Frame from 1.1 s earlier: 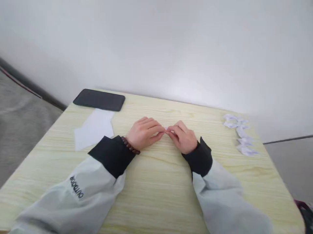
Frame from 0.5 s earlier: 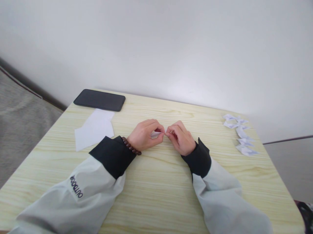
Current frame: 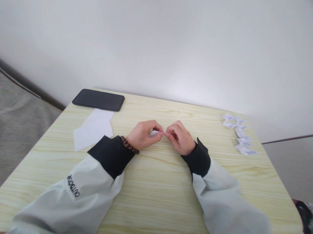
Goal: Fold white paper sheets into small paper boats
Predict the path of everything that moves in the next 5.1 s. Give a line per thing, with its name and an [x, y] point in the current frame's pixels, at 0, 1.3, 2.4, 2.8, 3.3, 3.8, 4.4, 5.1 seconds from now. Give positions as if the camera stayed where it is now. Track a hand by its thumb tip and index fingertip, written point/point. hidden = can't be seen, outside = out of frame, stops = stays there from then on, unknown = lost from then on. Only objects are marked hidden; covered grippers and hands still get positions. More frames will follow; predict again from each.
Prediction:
small folded white paper: [156, 133] [156, 133] [163, 128] [164, 129] [158, 135] [158, 136] [158, 134] [157, 133]
left hand: [161, 133]/[162, 134] [162, 134]/[163, 135] [163, 131]/[166, 128] [164, 131]/[164, 131] [164, 132]/[162, 136] [166, 132]/[161, 138] [164, 134]/[163, 136] [164, 133]/[163, 135]

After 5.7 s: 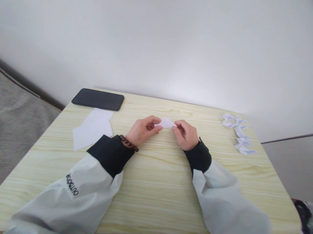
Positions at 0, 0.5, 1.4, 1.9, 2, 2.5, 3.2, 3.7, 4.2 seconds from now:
left hand: [163, 129]/[162, 124] [162, 125]/[162, 124] [161, 128]/[163, 127] [162, 130]/[162, 129] [161, 129]/[162, 130] [162, 128]/[159, 125] [163, 126]/[161, 128] [163, 130]/[162, 131] [163, 130]/[163, 131]
right hand: [174, 127]/[173, 129] [171, 129]/[173, 127] [170, 130]/[168, 130] [168, 130]/[165, 130] [168, 131]/[165, 131] [167, 130]/[166, 130] [170, 129]/[168, 129] [168, 130]/[166, 131] [167, 130]/[165, 130]

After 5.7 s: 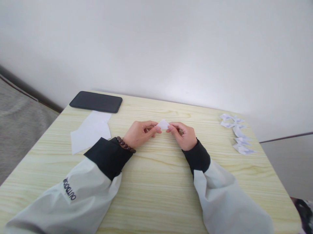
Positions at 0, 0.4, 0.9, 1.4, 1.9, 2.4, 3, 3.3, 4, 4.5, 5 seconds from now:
left hand: [161, 129]/[162, 129] [160, 130]/[159, 135] [161, 132]/[161, 136] [161, 127]/[160, 136] [160, 130]/[161, 134] [161, 130]/[159, 138] [162, 130]/[162, 119] [161, 127]/[162, 120] [162, 127]/[161, 123] [162, 131]/[162, 124] [162, 135]/[165, 130]
right hand: [170, 127]/[167, 126] [168, 128]/[166, 131] [166, 131]/[164, 133] [167, 128]/[165, 130] [169, 127]/[166, 129] [164, 132]/[162, 134] [169, 128]/[168, 125] [166, 131]/[167, 124] [166, 132]/[164, 129] [165, 131]/[166, 133] [164, 132]/[166, 135]

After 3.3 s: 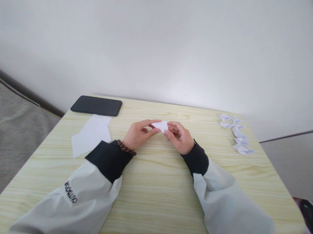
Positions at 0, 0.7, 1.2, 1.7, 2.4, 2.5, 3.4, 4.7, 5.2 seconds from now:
small folded white paper: [161, 126] [160, 127] [161, 130] [163, 132] [165, 134] [165, 134] [163, 136] [162, 134] [163, 130]
left hand: [161, 129]/[161, 121] [161, 129]/[161, 125] [162, 133]/[161, 126] [161, 136]/[165, 131] [161, 136]/[162, 132] [161, 135]/[162, 133] [165, 132]/[166, 136] [164, 130]/[164, 128] [164, 132]/[164, 128]
right hand: [166, 132]/[166, 125] [165, 133]/[163, 131] [165, 132]/[166, 135] [164, 134]/[166, 137] [165, 134]/[170, 141] [165, 134]/[167, 136] [167, 134]/[166, 136] [167, 131]/[167, 135] [169, 129]/[169, 134]

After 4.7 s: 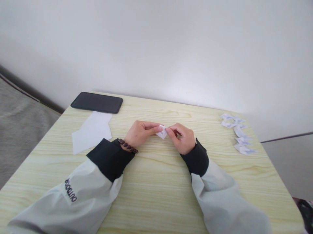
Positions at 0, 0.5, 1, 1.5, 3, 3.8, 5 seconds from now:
left hand: [165, 128]/[164, 126] [165, 130]/[165, 127] [166, 135]/[166, 128] [167, 136]/[164, 138] [166, 136]/[164, 135] [164, 132]/[159, 144] [163, 127]/[161, 128]

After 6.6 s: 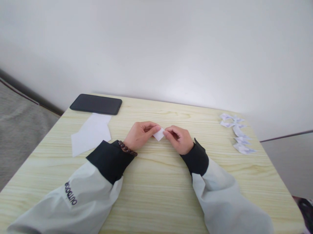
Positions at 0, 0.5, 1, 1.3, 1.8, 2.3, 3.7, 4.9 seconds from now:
left hand: [162, 128]/[161, 130] [163, 136]/[161, 137] [162, 127]/[162, 133] [163, 135]/[161, 133] [162, 128]/[161, 131] [159, 138]/[160, 135] [159, 131]/[158, 133] [159, 130]/[160, 130]

